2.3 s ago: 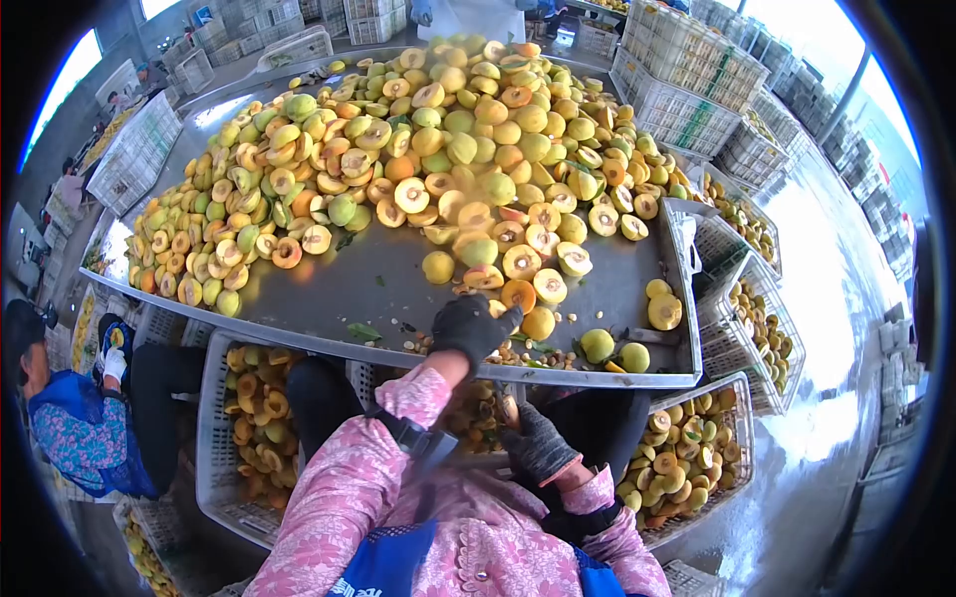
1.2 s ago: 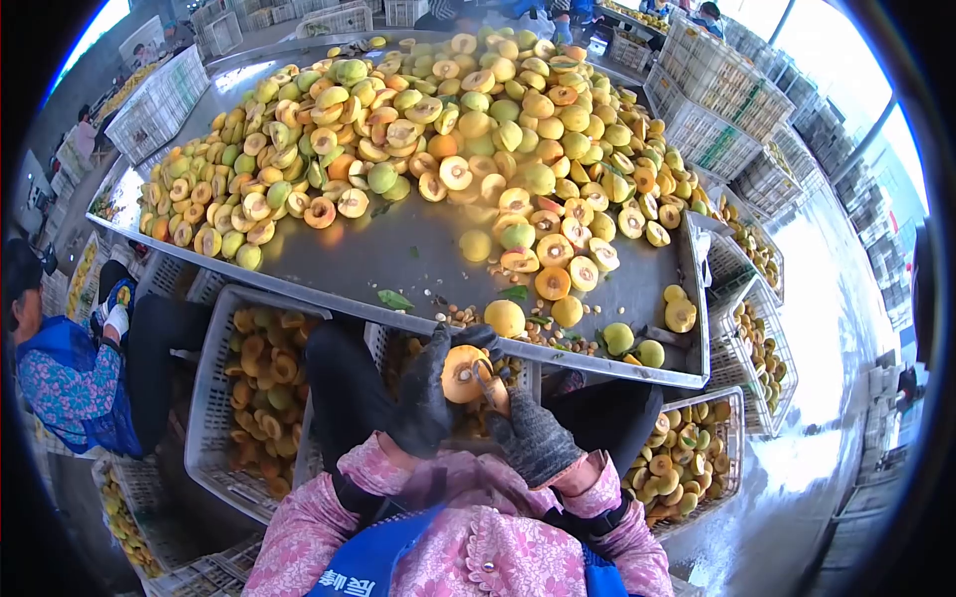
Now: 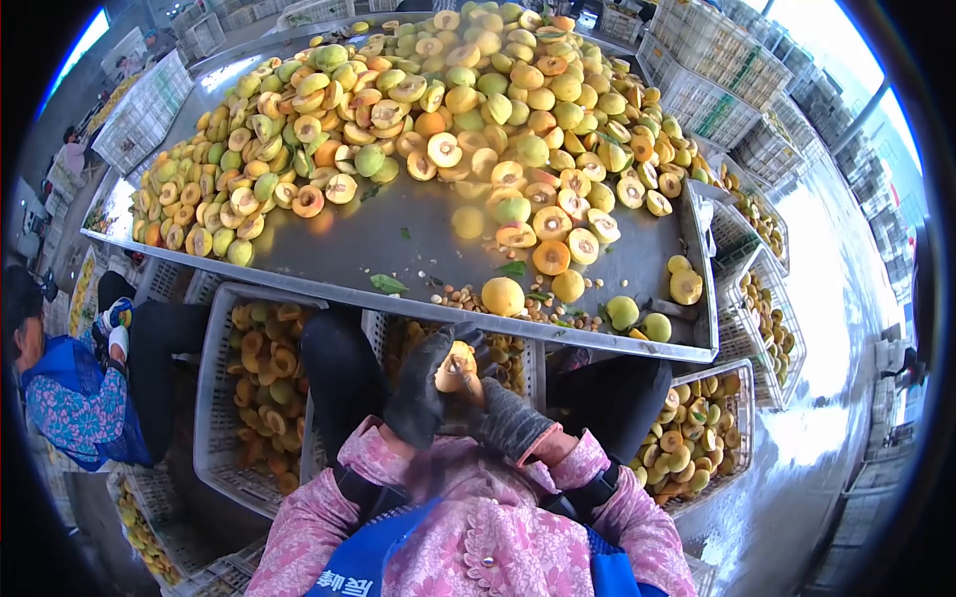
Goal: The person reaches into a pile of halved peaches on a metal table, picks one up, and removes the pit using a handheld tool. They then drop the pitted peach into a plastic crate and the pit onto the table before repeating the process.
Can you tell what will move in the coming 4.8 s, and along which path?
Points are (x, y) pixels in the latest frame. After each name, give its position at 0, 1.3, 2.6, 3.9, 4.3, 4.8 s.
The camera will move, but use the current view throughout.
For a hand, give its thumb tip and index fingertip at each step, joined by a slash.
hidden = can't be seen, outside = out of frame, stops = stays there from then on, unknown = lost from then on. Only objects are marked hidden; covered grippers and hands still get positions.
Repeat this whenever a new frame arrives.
wooden-handled pitting tool: (471, 385) (453, 383) (492, 386) (541, 376) (530, 340) (531, 345)
large yellow peach half: (503, 297) (503, 297) (503, 297) (476, 302) (500, 343) (483, 352)
left hand: (455, 358)/(469, 340) (439, 347)/(452, 343) (443, 346)/(439, 334) (472, 276)/(495, 273) (489, 327)/(508, 310) (513, 368)/(512, 326)
right hand: (460, 414)/(463, 394) (455, 410)/(437, 407) (492, 412)/(483, 409) (534, 406)/(531, 387) (506, 364)/(513, 340) (518, 376)/(526, 356)

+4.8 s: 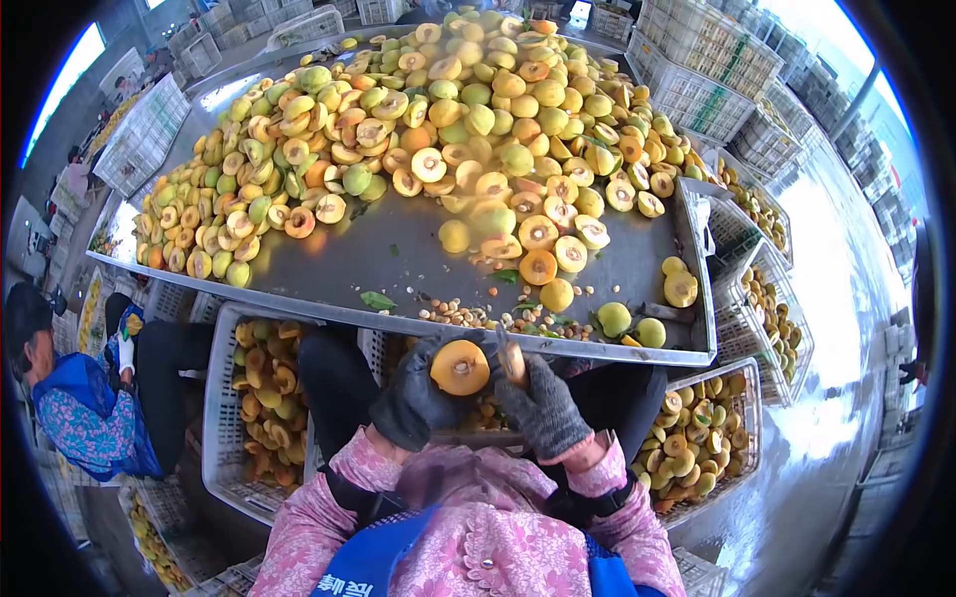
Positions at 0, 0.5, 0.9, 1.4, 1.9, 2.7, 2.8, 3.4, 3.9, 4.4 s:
wooden-handled pitting tool: (511, 358) (488, 383) (479, 384) (471, 404) (459, 398) (500, 397) (498, 396) (504, 389) (519, 292) (507, 318)
large yellow peach half: (460, 367) (462, 370) (463, 374) (461, 388) (458, 374) hidden hidden hidden hidden hidden
pale yellow peach half: (429, 164) (429, 164) (429, 164) (429, 164) (429, 164) (429, 164) (429, 164) (441, 180) (477, 318) (481, 338)
left hand: (490, 382)/(489, 341) (451, 347)/(480, 332) (457, 357)/(478, 340) (465, 386)/(474, 364) (455, 374)/(451, 350) (282, 337)/(285, 316) (289, 313)/(293, 294) (448, 175)/(445, 166) (480, 315)/(484, 292) (490, 334)/(489, 296)
right hand: (497, 390)/(506, 369) (488, 416)/(488, 391) (468, 410)/(460, 369) (474, 436)/(465, 400) (451, 424)/(448, 424) (493, 429)/(494, 422) (494, 428)/(494, 420) (501, 419)/(498, 398) (489, 321)/(502, 303) (486, 342)/(497, 320)

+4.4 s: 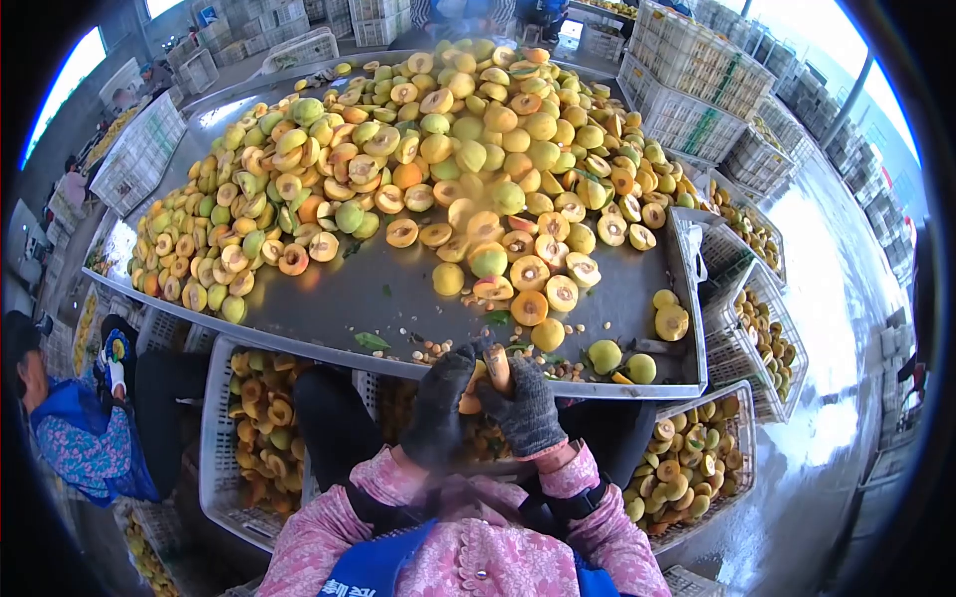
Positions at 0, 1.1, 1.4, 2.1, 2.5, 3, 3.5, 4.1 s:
wooden-handled pitting tool: (497, 366) (480, 400) (475, 406) (468, 411) (458, 420) (450, 437) (449, 443) (441, 449)
pale yellow peach half: (472, 388) (458, 397) (459, 397) (453, 402) (447, 406) (445, 423) stops
left hand: (481, 386)/(479, 349) (445, 372)/(474, 357) (441, 369)/(472, 359) (456, 389)/(460, 365) (446, 398)/(454, 378) (447, 416)/(460, 401) (460, 432)/(462, 414) (449, 427)/(457, 413)
right hand: (478, 389)/(488, 368) (467, 432)/(468, 392) (471, 434)/(462, 403) (456, 440)/(457, 413) (438, 451)/(440, 419) (441, 462)/(436, 448) (436, 485)/(430, 465) (438, 481)/(426, 472)

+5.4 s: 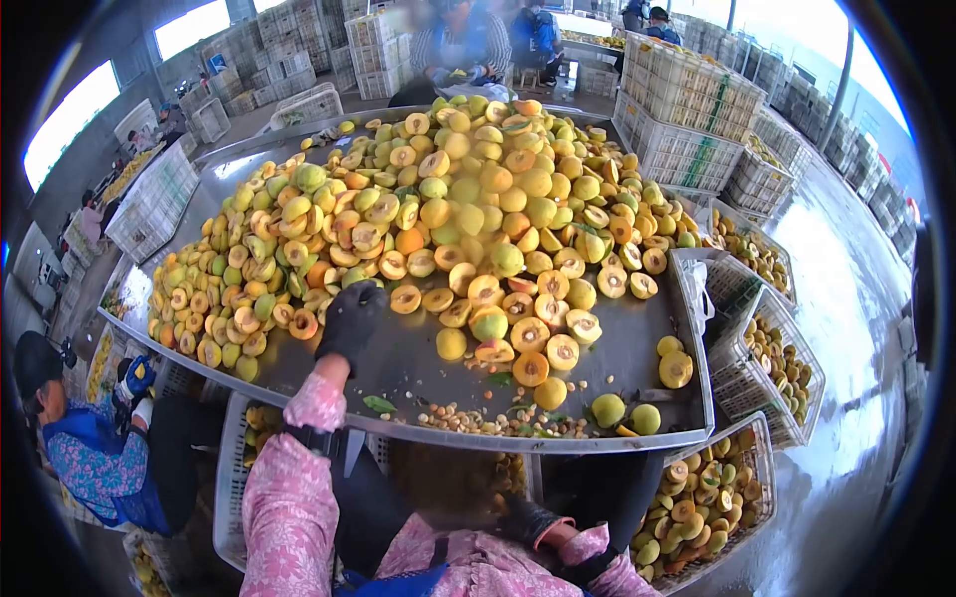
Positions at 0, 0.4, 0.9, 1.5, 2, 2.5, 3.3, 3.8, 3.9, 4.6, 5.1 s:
wooden-handled pitting tool: (500, 504) (558, 422) (518, 413) (506, 457) (485, 460) (471, 471) (458, 482) (448, 483) (448, 483) (440, 479) (436, 480)
orange-yellow peach half: (405, 298) (416, 322) (482, 427) (457, 449) (465, 457) (460, 459) (448, 472) (439, 472) (438, 470) stops
left hand: (380, 297)/(373, 288) (420, 310)/(408, 302) (483, 439)/(484, 410) (488, 463)/(491, 433) (457, 441)/(479, 427) (458, 455)/(464, 433) (459, 467)/(458, 450) (450, 468)/(443, 448) (447, 469)/(442, 452) (438, 465)/(434, 454) (428, 461)/(438, 457)
right hand: (492, 517)/(491, 497) (542, 446)/(539, 435) (491, 441)/(499, 419) (492, 490)/(497, 459) (472, 491)/(470, 457) (461, 506)/(454, 473) (460, 510)/(451, 501) (447, 512)/(452, 497) (451, 505)/(457, 494) (433, 508)/(435, 503) (438, 514)/(433, 508)

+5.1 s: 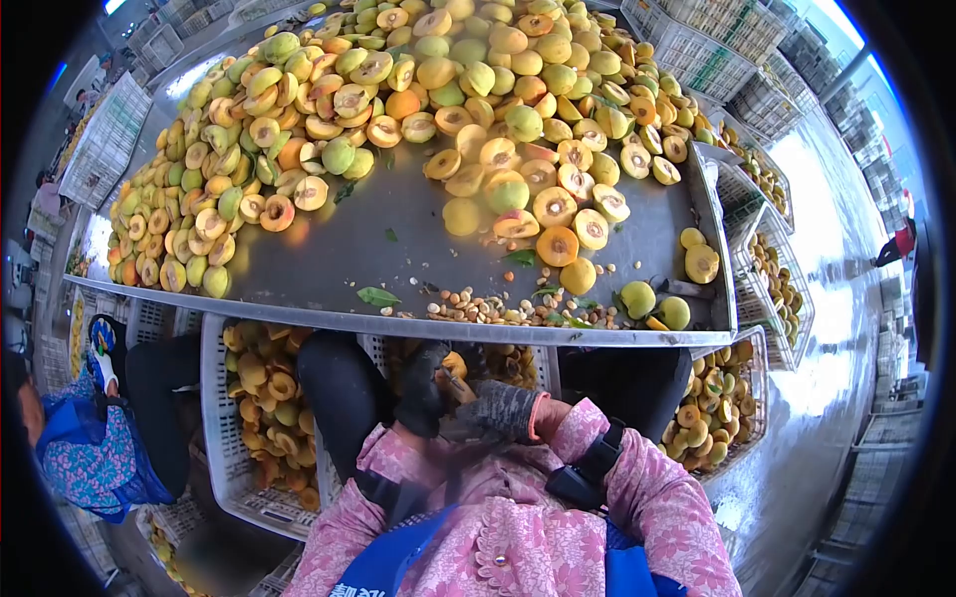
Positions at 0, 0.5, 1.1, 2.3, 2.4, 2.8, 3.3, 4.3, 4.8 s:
wooden-handled pitting tool: (456, 387) (490, 401) (522, 400) (534, 354) (532, 358) (505, 357) (510, 396) (478, 405) (477, 411)
orange-yellow peach half: (453, 366) (429, 376) hidden hidden hidden hidden hidden hidden hidden
round yellow peach half: (462, 216) (462, 216) (462, 216) (505, 374) (503, 380) (487, 380) (466, 380) (468, 388) (469, 392)
left hand: (443, 363)/(452, 357) (432, 369)/(422, 348) (469, 221)/(445, 186) (526, 405)/(515, 356) (515, 390)/(509, 352) (507, 400)/(492, 358) (501, 394)/(481, 353) (472, 389)/(482, 370) (481, 395)/(487, 382)
right hand: (462, 429)/(455, 422) (497, 437)/(481, 427) (515, 424)/(520, 406) (513, 380)/(522, 361) (510, 384)/(519, 366) (493, 388)/(500, 360) (501, 436)/(508, 407) (478, 438)/(477, 401) (478, 445)/(474, 422)

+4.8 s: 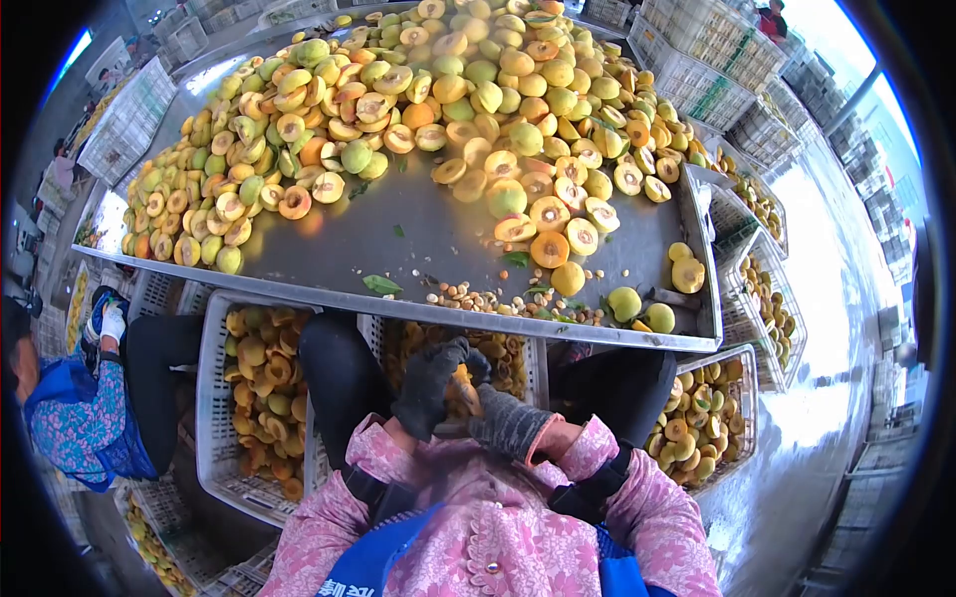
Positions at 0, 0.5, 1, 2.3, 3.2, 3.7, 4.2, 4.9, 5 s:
wooden-handled pitting tool: (466, 394) (461, 397) (457, 395) (465, 389) hidden hidden (519, 336) (493, 355) (489, 360)
yellow peach half: (448, 172) (448, 172) (448, 172) (448, 172) (448, 172) (453, 184) (481, 298) (496, 332) (500, 330)
left hand: (471, 374)/(478, 363) (463, 366)/(473, 359) (448, 352)/(465, 356) (443, 365)/(436, 345) (403, 177)/(400, 165) (466, 182)/(463, 173) (461, 255)/(507, 262) (508, 328)/(501, 300) (508, 339)/(503, 308)
right hand: (465, 426)/(463, 405) (457, 422)/(447, 416) (462, 425)/(436, 420) (479, 399)/(479, 385) (502, 417)/(499, 399) (501, 415)/(499, 395) (520, 366)/(506, 352) (494, 385)/(486, 352) (489, 390)/(483, 360)

